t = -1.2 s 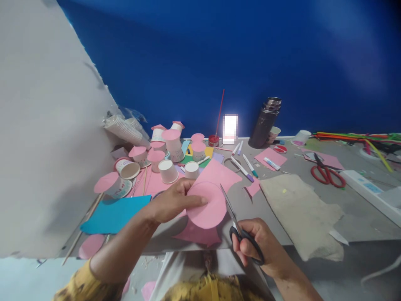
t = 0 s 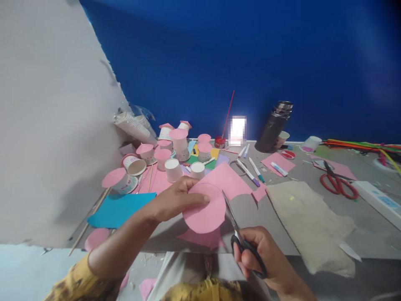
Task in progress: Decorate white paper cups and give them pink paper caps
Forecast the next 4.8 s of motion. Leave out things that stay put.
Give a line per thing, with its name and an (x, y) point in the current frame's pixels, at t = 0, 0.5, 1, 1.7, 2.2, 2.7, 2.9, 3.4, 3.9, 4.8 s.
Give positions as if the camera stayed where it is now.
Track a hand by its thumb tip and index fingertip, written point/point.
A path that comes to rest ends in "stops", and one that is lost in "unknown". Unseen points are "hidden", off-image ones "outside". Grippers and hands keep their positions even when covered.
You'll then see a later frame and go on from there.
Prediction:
pink paper circle: (204, 208) (205, 208) (204, 210) (202, 216) (200, 219) (198, 222) (197, 224) (194, 229) (197, 215) (195, 219)
black-handled scissors: (240, 237) (240, 236) (239, 238) (239, 242) (238, 244) (238, 246) (238, 248) (237, 253) (238, 247) (235, 247)
large pink paper offcut: (229, 180) (230, 181) (228, 183) (230, 191) (228, 196) (229, 204) (228, 207) (227, 217) (226, 217) (212, 238)
left hand: (211, 200)/(205, 207) (212, 201)/(206, 210) (212, 203)/(205, 211) (212, 209)/(206, 216) (211, 214)/(205, 220) (210, 220)/(201, 223) (208, 222)/(199, 224) (206, 227)/(196, 227) (203, 206)/(203, 208) (203, 211)/(198, 213)
right hand: (240, 258)/(238, 265) (238, 255)/(237, 263) (237, 257)/(238, 265) (233, 263)/(240, 270) (231, 271)/(239, 275) (234, 273)/(238, 278) (232, 275)/(239, 278) (230, 281)/(239, 281) (230, 272)/(240, 278) (229, 267)/(234, 276)

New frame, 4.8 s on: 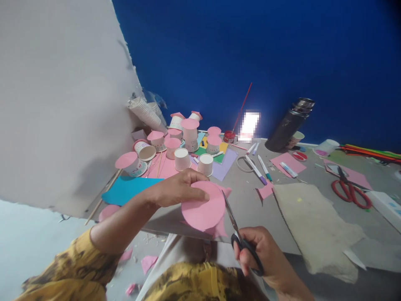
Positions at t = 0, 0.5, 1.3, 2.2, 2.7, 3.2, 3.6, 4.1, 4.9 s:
pink paper circle: (204, 206) (204, 208) (202, 215) (198, 215) (193, 219) (202, 205) (208, 193) (211, 197) (211, 240)
black-handled scissors: (239, 237) (239, 236) (239, 242) (237, 242) (235, 245) (241, 228) (248, 215) (254, 203) (259, 208)
left hand: (213, 199)/(207, 201) (214, 202)/(208, 204) (212, 213)/(209, 214) (208, 215)/(205, 216) (202, 219)/(195, 215) (210, 208)/(202, 203) (211, 190)/(211, 193) (212, 191)/(210, 191) (210, 234)/(216, 229)
right hand: (233, 254)/(235, 263) (233, 255)/(236, 264) (238, 267)/(239, 268) (236, 267)/(236, 269) (233, 271)/(236, 273) (231, 243)/(239, 253) (241, 222)/(251, 231) (251, 212)/(259, 215) (248, 213)/(252, 215)

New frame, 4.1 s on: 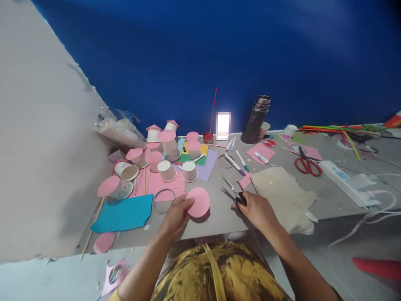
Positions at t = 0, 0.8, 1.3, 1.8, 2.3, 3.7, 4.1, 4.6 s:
pink paper circle: (198, 202) (205, 238) (210, 236) (221, 241) (213, 234) (215, 181) stops
black-handled scissors: (237, 196) (238, 200) (225, 216) (257, 199) (286, 182) (277, 182) stops
large pink paper offcut: (206, 223) (206, 223) (217, 221) (208, 268) (202, 259) (202, 259) hidden hidden
small pink paper scrap: (245, 181) (245, 181) (218, 209) (227, 204) hidden hidden hidden hidden
left hand: (198, 197)/(197, 196) (203, 234)/(208, 227) (211, 230)/(213, 233) (221, 231)/(222, 236) (212, 227)/(200, 239) (215, 179)/(215, 179) (216, 179)/(215, 179) (213, 175)/(212, 179)
right hand: (237, 204)/(243, 205) (232, 206)/(236, 207) (224, 220)/(227, 223) (248, 203)/(255, 206) (280, 184)/(288, 185) (261, 219)/(252, 210) unknown

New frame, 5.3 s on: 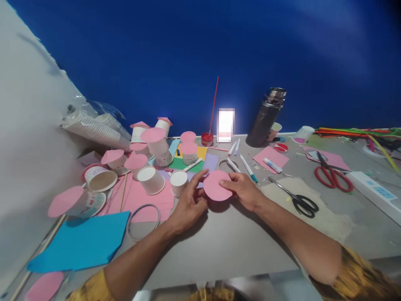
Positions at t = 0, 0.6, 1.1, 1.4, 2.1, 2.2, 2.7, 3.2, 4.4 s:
pink paper circle: (218, 186) (212, 181) (213, 188) (213, 191) (216, 191) (215, 194) (211, 194) (211, 195) (214, 195)
left hand: (208, 202)/(207, 170) (209, 188)/(209, 187) (210, 190)/(205, 190) (212, 191)/(210, 193) (211, 191)/(209, 199) (212, 193)/(211, 199) (215, 198)/(211, 205) (213, 202)/(211, 206) (212, 203)/(211, 206)
right hand: (217, 181)/(218, 184) (218, 190)/(221, 190) (219, 187)/(222, 193) (219, 188)/(222, 193) (215, 193)/(218, 192) (215, 194)/(219, 197) (216, 192)/(221, 199) (216, 195)/(223, 201) (224, 202)/(218, 193)

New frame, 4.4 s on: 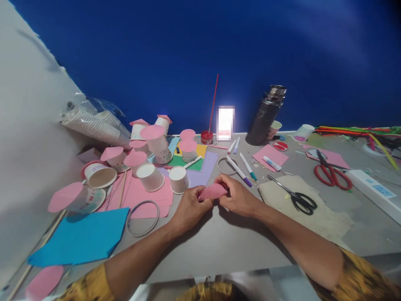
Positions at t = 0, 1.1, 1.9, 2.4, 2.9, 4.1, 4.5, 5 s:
pink paper circle: (213, 192) (215, 190) (215, 190) (215, 187) (216, 187) (210, 183) stops
black-handled scissors: (296, 197) (296, 197) (296, 197) (300, 194) (320, 191) (233, 219) (232, 216) (232, 215)
left hand: (211, 200)/(210, 203) (208, 199)/(207, 200) (213, 191)/(211, 195) (211, 188)/(207, 195) (211, 190)/(210, 191) (204, 187)/(200, 191) stops
right hand: (223, 199)/(217, 190) (225, 196)/(220, 188) (219, 183)/(217, 174) (288, 181)/(290, 186) (308, 197)/(303, 195) (228, 229)/(243, 231) (226, 223)/(243, 232) (226, 223)/(241, 235)

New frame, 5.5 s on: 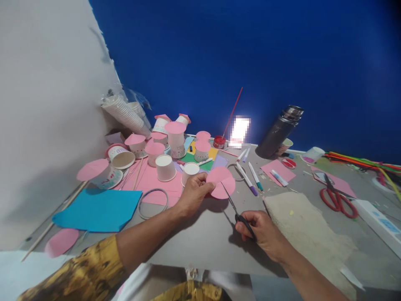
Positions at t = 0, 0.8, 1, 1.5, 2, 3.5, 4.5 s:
black-handled scissors: (239, 216) (238, 215) (238, 215) (238, 216) (293, 213) stops
left hand: (217, 185)/(212, 186) (218, 184)/(214, 185) (218, 184)/(214, 184) (218, 184)/(215, 184) (221, 186)/(215, 188) (224, 194)/(218, 187) (223, 189)/(217, 184)
right hand: (232, 222)/(244, 237) (230, 222)/(242, 237) (230, 222)/(242, 237) (232, 224)/(243, 238) (285, 216)/(301, 223) (227, 186)/(228, 190) (227, 186)/(229, 196)

